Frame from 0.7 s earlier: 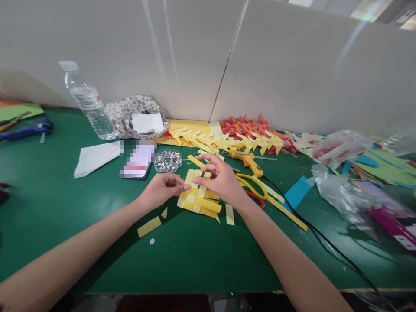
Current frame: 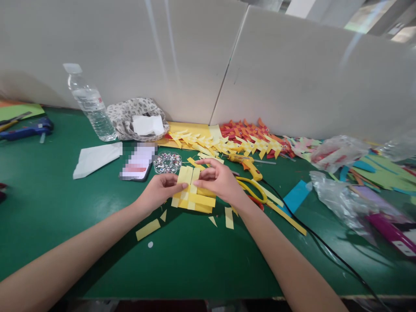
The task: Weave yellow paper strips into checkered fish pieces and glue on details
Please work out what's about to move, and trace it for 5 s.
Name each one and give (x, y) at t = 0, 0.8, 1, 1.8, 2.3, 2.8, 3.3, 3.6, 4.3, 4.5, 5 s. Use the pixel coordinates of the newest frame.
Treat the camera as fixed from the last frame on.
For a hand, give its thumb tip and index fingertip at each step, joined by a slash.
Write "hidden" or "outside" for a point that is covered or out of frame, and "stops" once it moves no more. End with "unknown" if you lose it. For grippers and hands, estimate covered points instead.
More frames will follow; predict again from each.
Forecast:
yellow checkered woven paper piece: (192, 192) (190, 191) (190, 191) (185, 191) (184, 189) (183, 186) (180, 180) stops
left hand: (189, 185)/(186, 187) (192, 190)/(190, 174) (190, 188)/(190, 176) (186, 182)/(186, 181) (188, 187)/(187, 184) (187, 182)/(186, 177) (184, 181)/(177, 175) (182, 176)/(175, 170) (185, 179)/(180, 171) stops
right hand: (195, 184)/(196, 164) (191, 181)/(193, 167) (191, 183)/(193, 167) (191, 184)/(193, 172) (190, 183)/(194, 163) (193, 178)/(202, 155) (194, 174)/(205, 154) (187, 176)/(201, 164) (190, 177)/(200, 162) (190, 176)/(201, 161) (186, 183)/(195, 162)

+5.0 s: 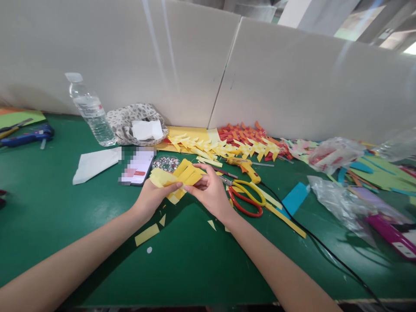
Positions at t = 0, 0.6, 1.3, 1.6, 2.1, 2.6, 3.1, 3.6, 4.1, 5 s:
yellow checkered woven paper piece: (177, 181) (179, 185) (179, 187) (181, 191) (181, 193) (182, 194) (183, 189) (193, 198) stops
left hand: (182, 183)/(178, 176) (186, 188)/(181, 180) (183, 182)/(182, 177) (185, 184)/(185, 182) (184, 181)/(186, 180) (183, 183)/(185, 183) (185, 184)/(182, 174) (188, 194)/(183, 192) (185, 189)/(182, 189) (187, 194)/(184, 194)
right hand: (184, 187)/(192, 166) (186, 183)/(196, 164) (191, 180)/(196, 164) (189, 181)/(198, 163) (189, 182)/(195, 165) (187, 185)/(193, 168) (187, 184)/(192, 166) (189, 190)/(193, 188) (187, 189)/(191, 187) (187, 185)/(191, 178)

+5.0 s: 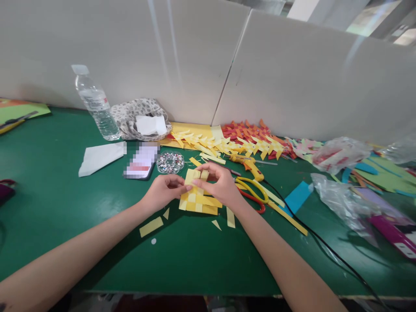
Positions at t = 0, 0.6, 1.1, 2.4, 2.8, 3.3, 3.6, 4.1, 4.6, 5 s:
yellow checkered woven paper piece: (198, 193) (197, 192) (194, 190) (188, 188) (187, 189) (190, 189) (193, 177) stops
left hand: (191, 189)/(188, 189) (192, 188)/(186, 188) (191, 189)/(194, 182) (190, 180)/(190, 180) (190, 179)/(189, 181) (184, 173)/(181, 175) (163, 155)/(164, 164) (184, 172)/(181, 174) stops
right hand: (192, 180)/(196, 173) (198, 177)/(199, 168) (197, 180)/(198, 163) (195, 181)/(198, 165) (193, 183)/(195, 165) (192, 187)/(192, 173) (197, 177)/(201, 168) (195, 178)/(200, 168) (194, 179)/(198, 172) (196, 176)/(200, 172)

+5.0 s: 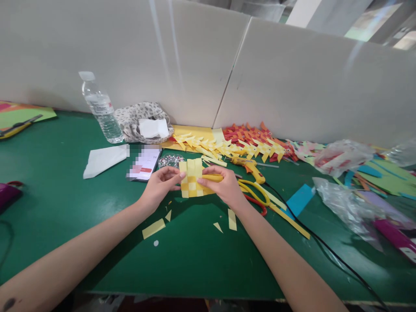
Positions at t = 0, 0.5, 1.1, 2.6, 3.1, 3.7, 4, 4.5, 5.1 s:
yellow checkered woven paper piece: (195, 179) (191, 182) (191, 182) (190, 188) (184, 182) (182, 177) (183, 178) (184, 176) (188, 186)
left hand: (186, 173)/(181, 175) (191, 184)/(191, 178) (192, 184)/(191, 180) (192, 187)/(191, 181) (189, 181)/(188, 176) (184, 175)/(181, 170) (187, 176)/(184, 171) (185, 173)/(183, 171) (191, 182)/(188, 176)
right hand: (198, 179)/(201, 174) (194, 187)/(197, 172) (195, 184)/(198, 169) (197, 179)/(199, 171) (198, 185)/(201, 165) (195, 178)/(199, 167) (190, 183)/(194, 175) (187, 178)/(188, 186) (194, 177)/(196, 183)

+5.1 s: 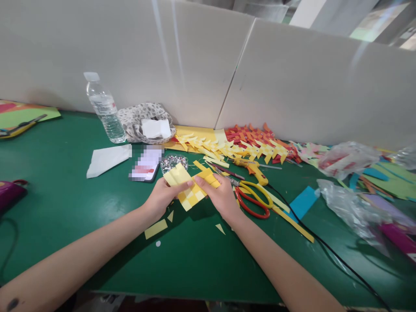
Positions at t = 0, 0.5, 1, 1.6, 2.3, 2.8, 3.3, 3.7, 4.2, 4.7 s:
yellow checkered woven paper piece: (190, 187) (191, 188) (193, 183) (193, 184) (189, 180) (192, 183) (196, 181) (196, 182) (198, 177) (197, 177)
left hand: (194, 183)/(191, 177) (188, 174)/(187, 176) (186, 173)/(185, 172) (191, 182)/(188, 174) (190, 177)/(188, 172) (190, 179)/(188, 174) (182, 169)/(182, 169) (183, 171)/(180, 167) (185, 171)/(181, 165) (187, 175)/(183, 180)
right hand: (197, 178)/(199, 184) (196, 180)/(197, 183) (200, 176)/(201, 178) (199, 176)/(200, 178) (199, 174)/(199, 174) (192, 184)/(190, 179) (194, 182)/(193, 175) (194, 182)/(193, 176) (198, 177)/(197, 179) (196, 177)/(196, 183)

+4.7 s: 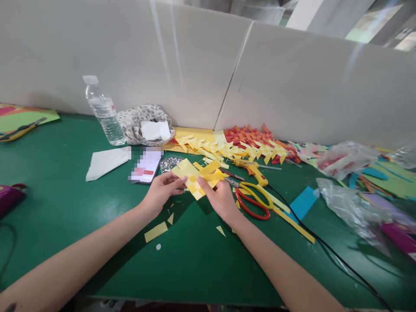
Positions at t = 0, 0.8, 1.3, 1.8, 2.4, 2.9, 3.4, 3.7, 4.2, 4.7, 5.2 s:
yellow checkered woven paper piece: (197, 179) (199, 177) (197, 178) (197, 178) (195, 180) (195, 182) (193, 187) (193, 192) (191, 192) (192, 190) (191, 188)
left hand: (187, 177)/(183, 182) (188, 178)/(184, 172) (203, 200)/(200, 204) (201, 194)/(198, 197) (188, 176)/(181, 181) (190, 179)/(188, 175) (190, 182)/(186, 179) (191, 184)/(188, 181) (190, 181)/(186, 179) (192, 186)/(190, 178) (191, 186)/(188, 179)
right hand: (196, 179)/(196, 185) (200, 177)/(197, 179) (197, 181)/(195, 182) (199, 179)/(203, 192) (197, 180)/(201, 191) (195, 181)/(198, 191) (191, 187)/(191, 188) (196, 181)/(194, 184) (195, 182)/(195, 189) (197, 179)/(195, 181) (196, 182)/(196, 184)

